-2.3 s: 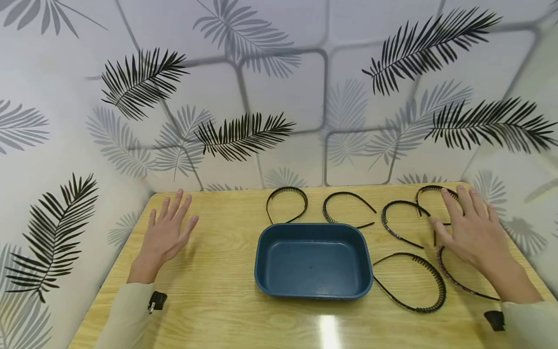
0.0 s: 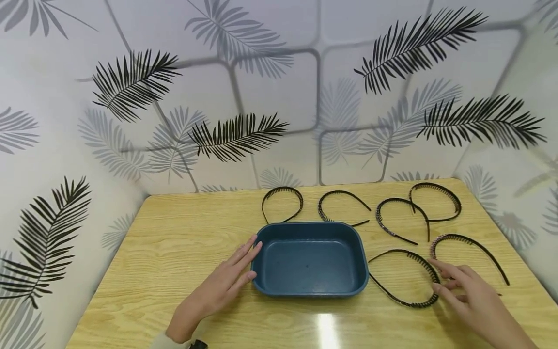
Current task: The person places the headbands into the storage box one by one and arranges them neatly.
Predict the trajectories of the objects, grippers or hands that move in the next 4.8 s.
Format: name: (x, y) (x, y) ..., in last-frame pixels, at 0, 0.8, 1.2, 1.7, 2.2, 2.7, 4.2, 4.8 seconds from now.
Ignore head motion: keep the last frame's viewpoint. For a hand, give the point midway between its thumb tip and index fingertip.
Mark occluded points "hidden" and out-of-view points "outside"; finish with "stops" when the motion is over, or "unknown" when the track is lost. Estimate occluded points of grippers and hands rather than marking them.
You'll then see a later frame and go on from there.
black toothed headband: (406, 278) (401, 277) (397, 279) (397, 271) (397, 253) (393, 236) (355, 217) (345, 212)
blue plastic storage box: (310, 259) (306, 246) stops
left hand: (261, 251) (261, 240) stops
right hand: (419, 265) (412, 274) (410, 275) (411, 263) (414, 246) (410, 232) (375, 210) (366, 205)

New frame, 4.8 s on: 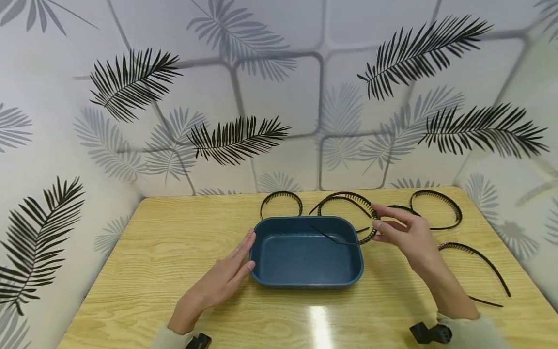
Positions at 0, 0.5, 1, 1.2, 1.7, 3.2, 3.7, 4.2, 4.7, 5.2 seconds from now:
black toothed headband: (346, 218) (330, 221) (317, 230) (311, 233) (303, 237) (288, 253) (289, 260) stops
right hand: (368, 211) (351, 213) (339, 219) (334, 222) (325, 226) (309, 233) (306, 242) (306, 245) (308, 238) (319, 217)

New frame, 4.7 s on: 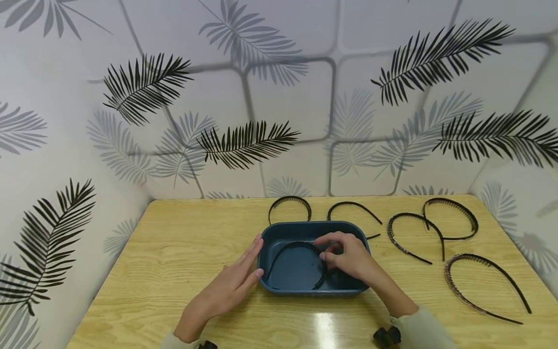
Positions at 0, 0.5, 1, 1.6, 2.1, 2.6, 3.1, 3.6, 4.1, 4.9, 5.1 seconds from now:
black toothed headband: (289, 209) (289, 209) (289, 209) (289, 209) (289, 209) (290, 209) (290, 209) (291, 206) (290, 197) (296, 183) (300, 186)
right hand: (317, 245) (329, 224) (312, 192) (299, 182) (301, 194) (301, 202) (304, 203) (307, 196) (308, 189) (316, 177) (320, 179)

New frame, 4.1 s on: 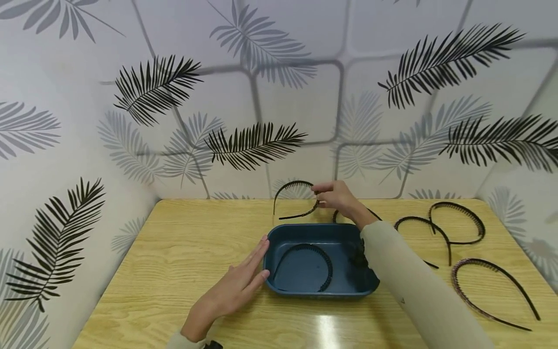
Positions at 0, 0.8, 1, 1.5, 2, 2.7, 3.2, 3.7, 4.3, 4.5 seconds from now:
black toothed headband: (296, 199) (302, 184) (306, 187) (313, 193) (317, 208) (322, 228) (316, 240) (311, 251) (306, 260) (306, 261)
right hand: (313, 191) (322, 179) (326, 181) (335, 187) (341, 200) (345, 220) (339, 229) (334, 238) (328, 243) (326, 244)

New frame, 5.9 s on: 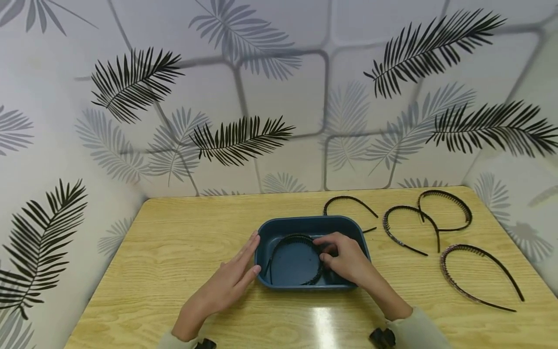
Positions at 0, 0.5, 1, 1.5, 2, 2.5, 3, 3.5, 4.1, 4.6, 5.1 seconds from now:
black headband with pink decoration: (480, 276) (480, 276) (480, 276) (480, 276) (480, 276) (480, 276) (480, 276) (480, 276) (480, 276) (482, 275) (465, 273)
right hand: (316, 244) (317, 239) (325, 230) (348, 226) (383, 225) (411, 225) (439, 226) (452, 229) (451, 238) (453, 244) (455, 248)

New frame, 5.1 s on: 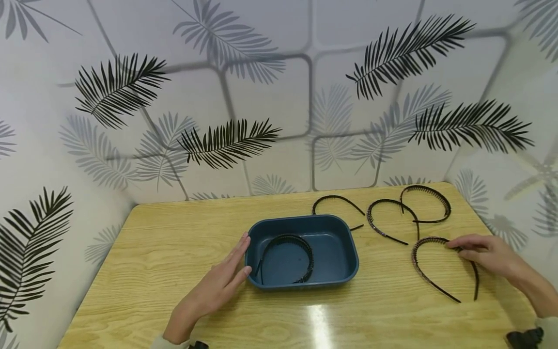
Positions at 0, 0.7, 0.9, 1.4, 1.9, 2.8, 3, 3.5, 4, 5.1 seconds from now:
black headband with pink decoration: (446, 266) (447, 255) (443, 254) (430, 245) (412, 240) (385, 238) (377, 238) (358, 238) (339, 235) (293, 246)
right hand: (438, 242) (447, 234) (445, 235) (434, 227) (422, 226) (397, 224) (391, 224) (374, 221) (357, 218) (313, 228)

